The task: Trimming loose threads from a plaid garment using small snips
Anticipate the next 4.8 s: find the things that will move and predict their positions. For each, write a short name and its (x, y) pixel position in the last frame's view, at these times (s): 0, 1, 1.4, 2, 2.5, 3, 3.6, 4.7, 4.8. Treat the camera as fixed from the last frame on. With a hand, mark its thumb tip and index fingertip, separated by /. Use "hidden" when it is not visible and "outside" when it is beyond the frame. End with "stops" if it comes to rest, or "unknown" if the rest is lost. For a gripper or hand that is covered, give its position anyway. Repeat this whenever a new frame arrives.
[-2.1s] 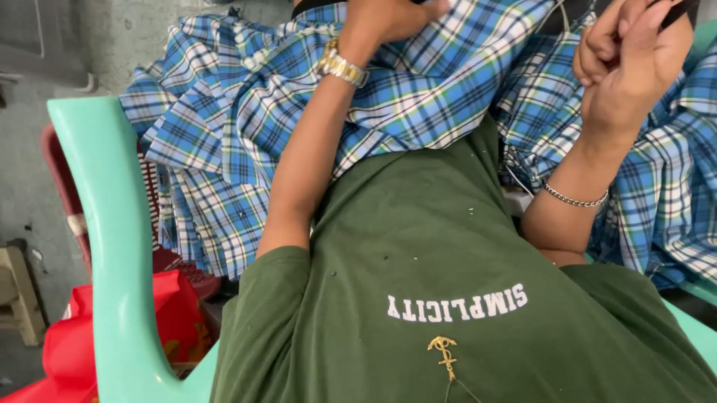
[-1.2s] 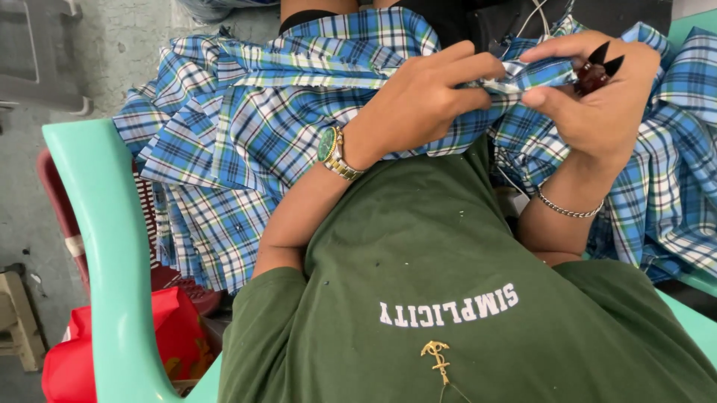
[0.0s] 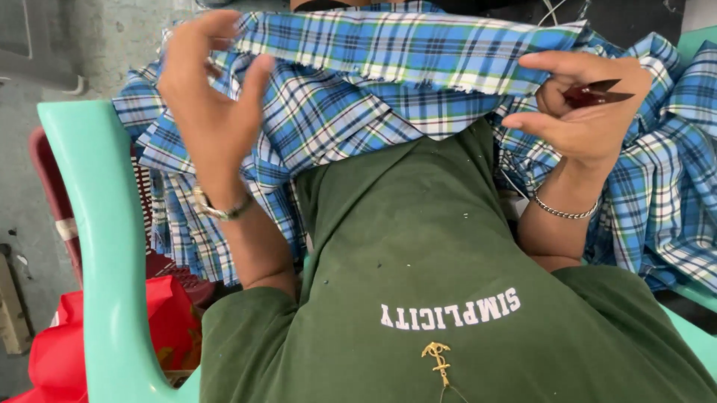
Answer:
red-handled thread snips: (592, 95) (582, 97) (597, 66) (559, 73) (559, 65) (547, 69) (542, 71) stops
blue plaid garment: (358, 84) (339, 79) (337, 76) (343, 73) (339, 71) (340, 72) (337, 75) stops
left hand: (272, 59)/(247, 37) (528, 119)/(502, 169) (485, 46)/(456, 110) (500, 34)/(457, 89) (499, 38)/(458, 91) (496, 39)/(457, 93) (492, 40)/(462, 94) stops
right hand: (513, 119)/(531, 69) (513, 99)/(523, 47) (577, 62)/(564, 29) (522, 85)/(564, 59) (522, 66)/(562, 52) (521, 82)/(549, 62) (522, 87)/(544, 66) (522, 75)/(543, 69) (520, 77)/(543, 69)

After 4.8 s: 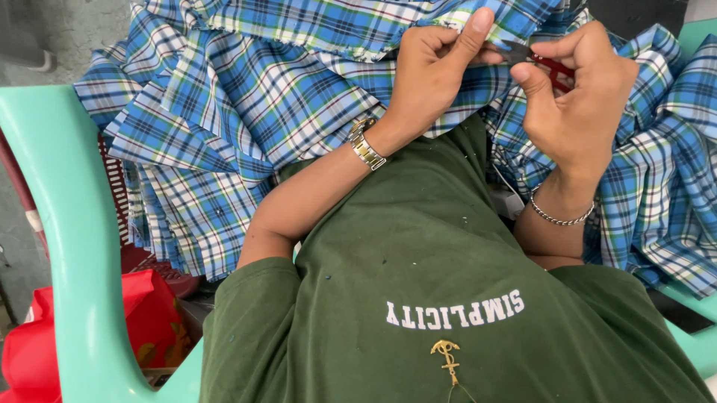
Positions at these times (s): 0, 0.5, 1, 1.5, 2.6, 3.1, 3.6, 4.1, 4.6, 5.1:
red-handled thread snips: (538, 62) (535, 63) (567, 54) (578, 62) (539, 61) (525, 59) (548, 62) (532, 67) (532, 67) (547, 54)
blue plaid garment: (317, 65) (316, 65) (314, 67) (313, 70) (308, 73) stops
left hand: (485, 30)/(452, 86) (484, 35)/(442, 87) (483, 34)/(439, 82) (477, 29)/(504, 65) (496, 64)/(477, 73) (493, 63)/(492, 54) (476, 42)/(495, 51) (479, 49)/(497, 61) stops
right hand: (517, 69)/(540, 59) (508, 68)/(537, 61) (530, 75)/(561, 40) (549, 39)/(549, 65) (514, 74)/(546, 46) (500, 65)/(527, 52) (517, 75)/(550, 53) (510, 69)/(536, 59) (510, 67)/(536, 62) (479, 77)/(532, 33)

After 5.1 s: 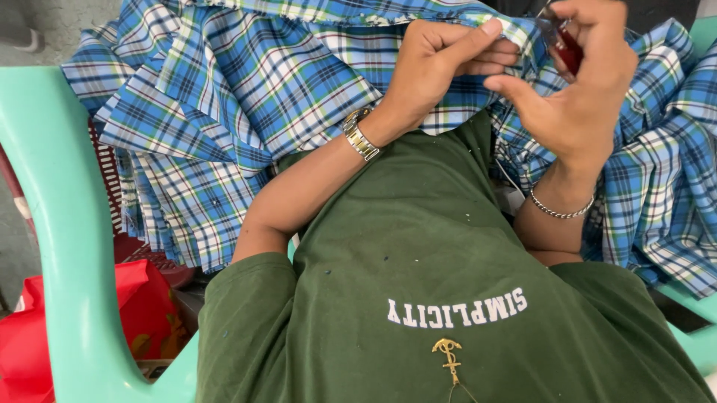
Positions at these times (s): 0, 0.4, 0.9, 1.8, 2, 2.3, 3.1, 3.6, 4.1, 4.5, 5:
red-handled thread snips: (561, 45) (568, 89) (511, 120) (519, 68) (503, 73) (496, 74) (492, 75) (489, 77) (487, 80) stops
blue plaid garment: (314, 63) (315, 62) (332, 103) (311, 81) (309, 82) stops
left hand: (494, 38)/(510, 50) (456, 13)/outside (384, 142)/(396, 69) (393, 44)/(392, 10) (393, 47)/(392, 13) (393, 47)/(393, 12) (392, 45)/(393, 10) (393, 48)/(396, 10) (398, 50)/(401, 12) (400, 54)/(403, 15) (400, 55)/(403, 17)
right hand: (489, 67)/(546, 22) (571, 45)/(554, 61) (517, 90)/(482, 71) (498, 88)/(530, 59) (484, 90)/(513, 65) (483, 94)/(504, 67) (478, 97)/(500, 68) (476, 99)/(497, 72) (474, 101)/(496, 74) (471, 100)/(498, 78) (469, 102)/(492, 81)

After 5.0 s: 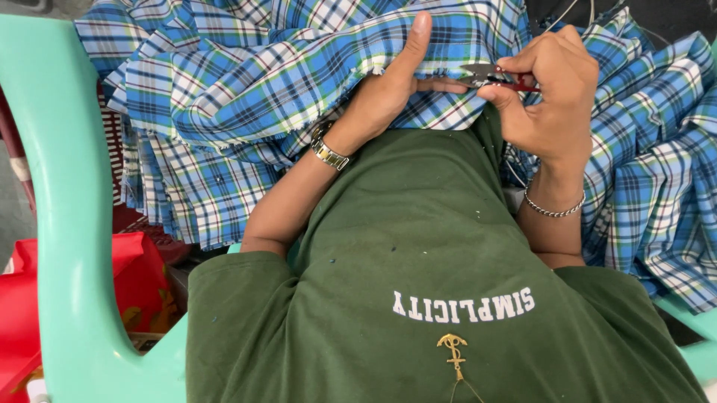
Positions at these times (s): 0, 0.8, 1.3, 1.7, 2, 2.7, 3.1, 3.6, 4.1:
red-handled thread snips: (500, 78) (488, 81) (484, 81) stops
left hand: (422, 40)/(425, 6) (425, 45)/(430, 12) (427, 42)/(434, 19) (429, 41)/(443, 24) (429, 41)/(436, 22) (431, 37)/(452, 86) (432, 37)/(450, 92) (434, 43)/(452, 33) (425, 52)/(431, 20)
right hand: (485, 96)/(509, 78) (475, 92)/(498, 78) (472, 95)/(496, 80) (471, 102)/(492, 81) (470, 103)/(492, 80) (471, 100)/(492, 80) (467, 99)/(489, 82) (462, 103)/(486, 84) (466, 105)/(488, 83)

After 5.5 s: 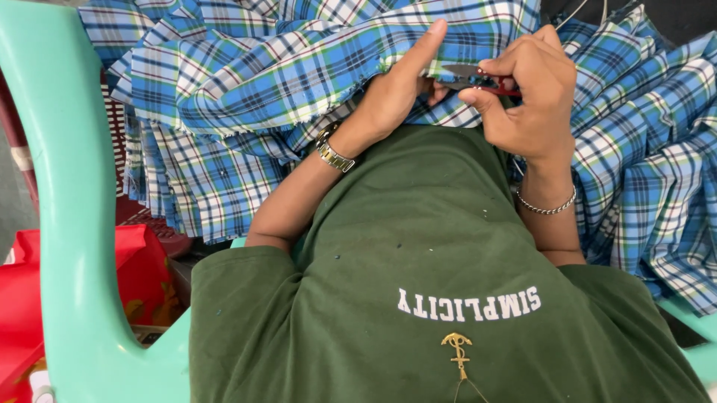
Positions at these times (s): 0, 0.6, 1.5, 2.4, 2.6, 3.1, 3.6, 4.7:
red-handled thread snips: (481, 79) (482, 81) (473, 85) (479, 81) (492, 80) (577, 87) (549, 81) (528, 84)
blue plaid garment: (329, 65) (330, 64) (331, 64) (332, 65) (332, 66) (328, 40) (353, 35) (347, 44)
left hand: (436, 37)/(445, 25) (437, 37)/(441, 20) (444, 44)/(454, 28) (447, 38)/(465, 75) (453, 42)/(466, 88) (455, 26)/(477, 59) (441, 34)/(480, 85) (437, 36)/(481, 84)
right hand: (463, 102)/(488, 76) (461, 99)/(492, 79) (458, 100)/(488, 86) (437, 101)/(474, 57) (484, 60)/(489, 76) (554, 72)/(541, 71) (536, 106)/(548, 64) (514, 103)/(531, 76)

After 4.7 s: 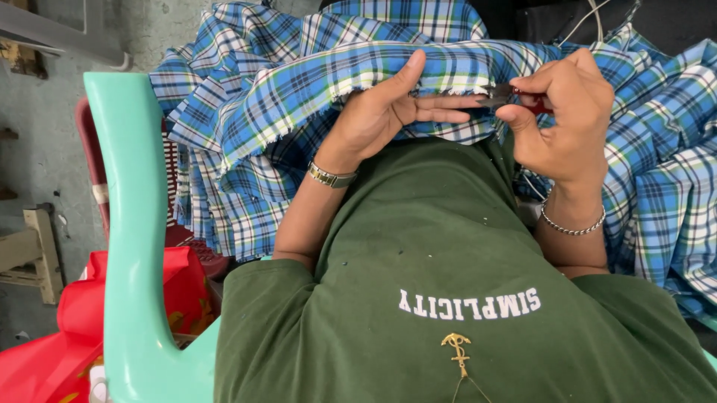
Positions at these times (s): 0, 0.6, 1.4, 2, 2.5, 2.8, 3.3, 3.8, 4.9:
red-handled thread snips: (514, 97) (506, 102) (498, 106) (494, 107) (500, 106) (501, 106) (510, 101) (507, 95) (544, 81)
blue plaid garment: (347, 76) (345, 77) (345, 79) (345, 81) (344, 82) (344, 81) (336, 81) (337, 79) (295, 83)
left hand: (420, 63)/(467, 100) (422, 70)/(472, 98) (427, 75)/(463, 85) (429, 80)/(457, 69) (426, 79)/(443, 64) (426, 80)/(444, 63) (429, 77)/(479, 99) (426, 78)/(471, 94) (398, 69)/(455, 90)
right hand: (501, 115)/(519, 91) (492, 115)/(517, 97) (485, 122)/(505, 100) (484, 116)/(506, 106) (481, 125)/(506, 98) (483, 123)/(508, 102) (486, 122)/(496, 82) (498, 112)/(510, 79) (519, 66)/(522, 61)

